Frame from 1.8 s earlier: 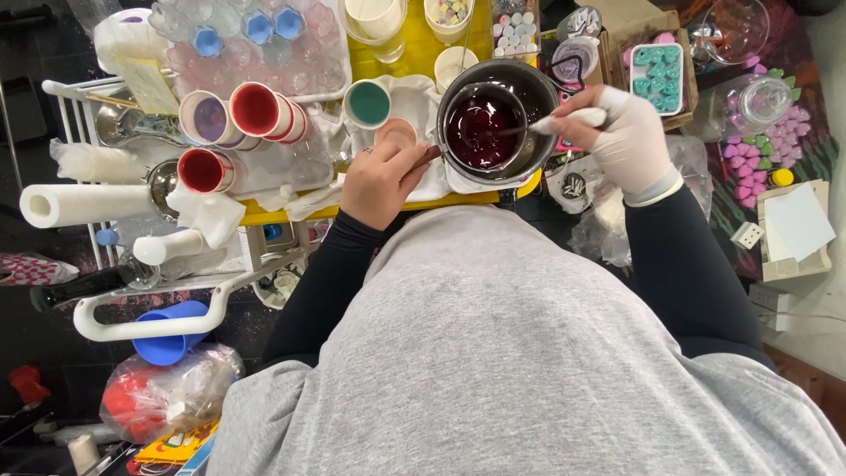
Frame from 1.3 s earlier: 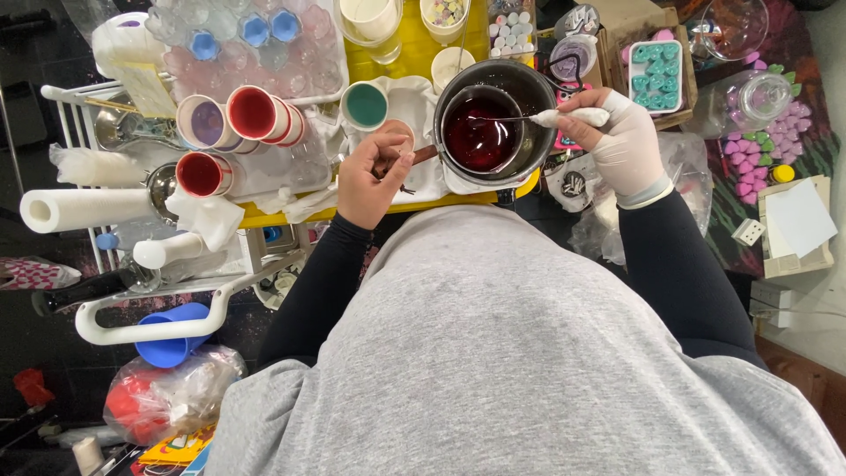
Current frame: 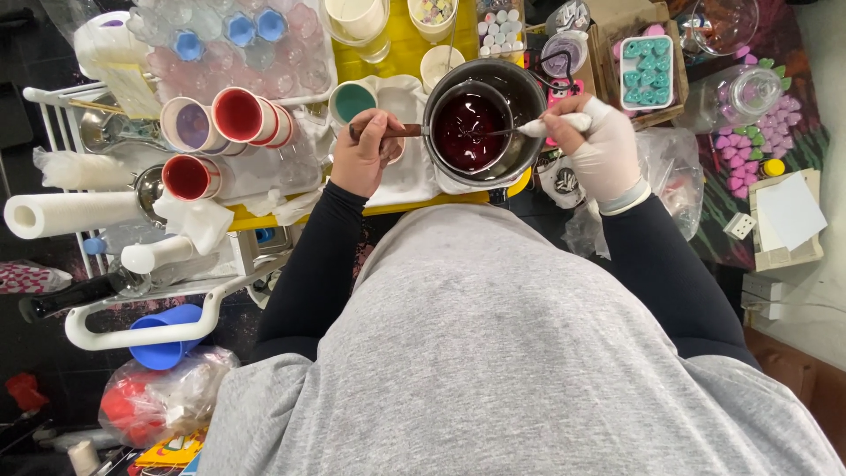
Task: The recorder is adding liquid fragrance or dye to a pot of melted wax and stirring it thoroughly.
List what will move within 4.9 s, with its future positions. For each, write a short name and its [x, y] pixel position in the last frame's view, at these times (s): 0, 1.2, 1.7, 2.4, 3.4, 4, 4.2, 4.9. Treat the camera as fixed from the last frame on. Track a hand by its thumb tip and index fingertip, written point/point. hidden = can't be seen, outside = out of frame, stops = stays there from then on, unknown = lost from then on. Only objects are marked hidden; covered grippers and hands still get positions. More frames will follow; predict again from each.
metal stirring spatula with white handle: [526, 128] [526, 115] [508, 113] [507, 119] [509, 124] [511, 114] [530, 100] [534, 125]
right hand: [547, 120]/[545, 118] [541, 99]/[537, 100] [526, 105]/[523, 102] [522, 108]/[522, 103] [525, 106]/[525, 103] [530, 103]/[529, 101] [555, 96]/[555, 93] [565, 138]/[567, 124]

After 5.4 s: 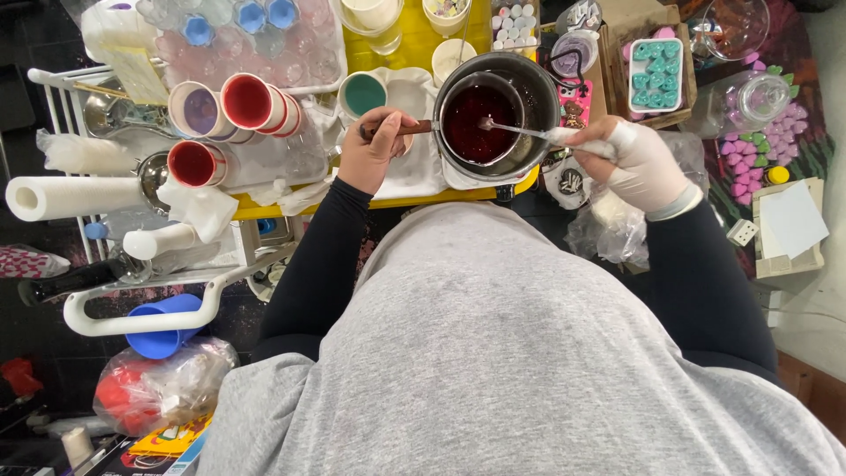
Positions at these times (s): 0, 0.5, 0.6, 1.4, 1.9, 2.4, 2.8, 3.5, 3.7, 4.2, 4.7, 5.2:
metal stirring spatula with white handle: [550, 135] [587, 138] [592, 138] [593, 114] [569, 111] [580, 108] [599, 98] [576, 103] [587, 104] [557, 108] [558, 117] [538, 130]
right hand: [577, 160]/[574, 147] [620, 158]/[620, 149] [626, 161]/[625, 150] [655, 103]/[639, 118] [613, 85]/[607, 98] [611, 79]/[618, 86] [634, 67]/[641, 79] [612, 80]/[615, 88] [619, 87]/[628, 98] [604, 83]/[597, 88] [588, 99]/[593, 105] [561, 142]/[573, 128]

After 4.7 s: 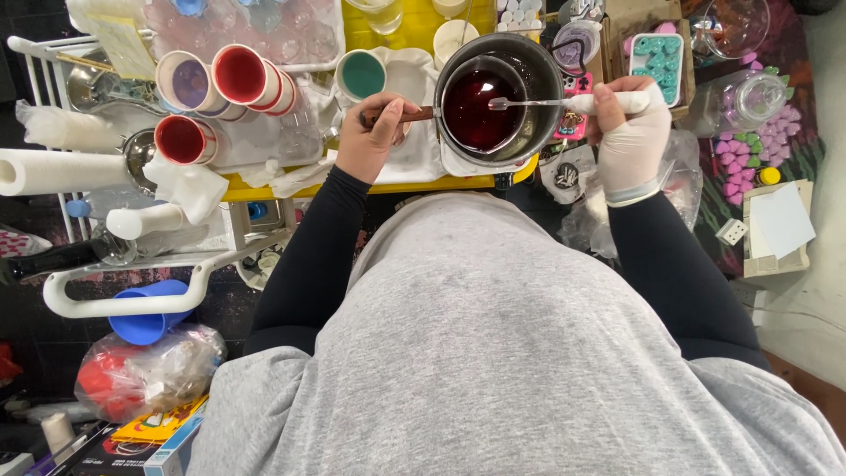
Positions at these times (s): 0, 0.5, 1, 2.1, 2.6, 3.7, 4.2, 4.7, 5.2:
metal stirring spatula with white handle: [568, 103] [548, 116] [552, 122] [577, 98] [599, 86] [592, 122] [600, 131] [627, 128] [594, 107]
right hand: [601, 85]/[605, 92] [571, 129]/[584, 115] [567, 143]/[581, 135] [619, 68]/[623, 83] [637, 44]/[644, 58] [622, 142]/[635, 135] [631, 151]/[644, 148] [666, 136]/[676, 138] [647, 97]/[639, 109]

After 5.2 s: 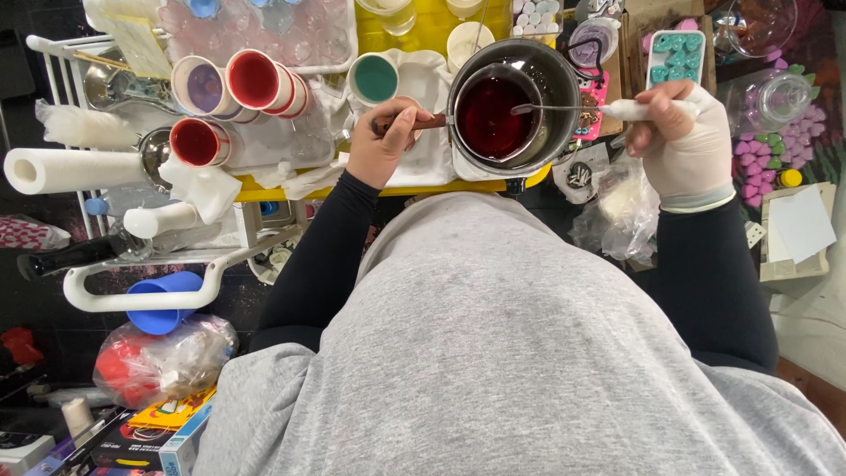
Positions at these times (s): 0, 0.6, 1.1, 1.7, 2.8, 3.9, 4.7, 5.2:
metal stirring spatula with white handle: [605, 110] [615, 97] [612, 96] [616, 98] [600, 115] [629, 98] [573, 110] [570, 109]
small metal melting pot with wooden handle: [497, 114] [494, 111] [493, 111] [492, 113] [492, 114] [494, 114] [472, 113] [467, 113]
left hand: [412, 110]/[426, 121] [408, 108]/[423, 118] [409, 107]/[423, 118] [406, 110]/[420, 119] [406, 112]/[420, 122] [407, 114]/[421, 124] [383, 116]/[397, 123] [380, 117]/[384, 114]
right hand: [660, 100]/[652, 112] [663, 60]/[661, 79] [662, 59]/[660, 77] [666, 88]/[668, 86] [641, 113]/[643, 112] [684, 74]/[673, 86] [616, 107]/[614, 99] [616, 109]/[611, 99]

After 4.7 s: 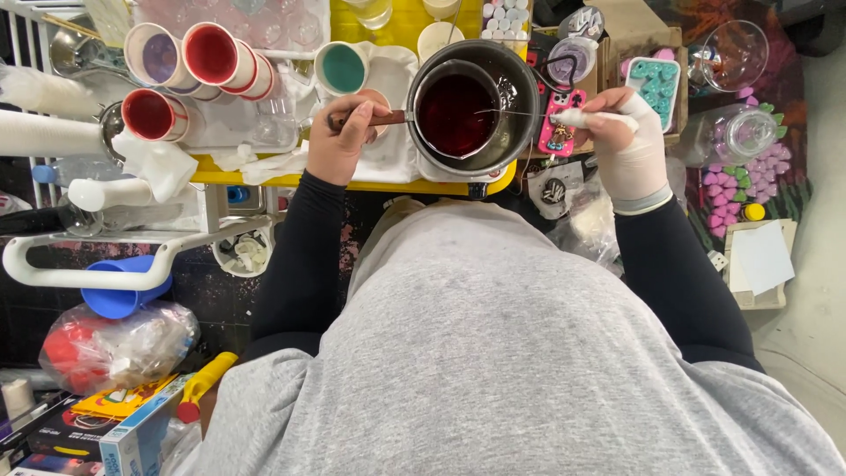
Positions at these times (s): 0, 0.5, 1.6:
metal stirring spatula with white handle: [554, 116] [551, 115] [537, 128]
small metal melting pot with wooden handle: [456, 111] [451, 111] [437, 88]
left hand: [366, 107]/[381, 115] [364, 107]/[369, 105] [373, 116]/[360, 121]
right hand: [595, 117]/[594, 109] [594, 119]/[591, 110] [571, 152]/[575, 141]

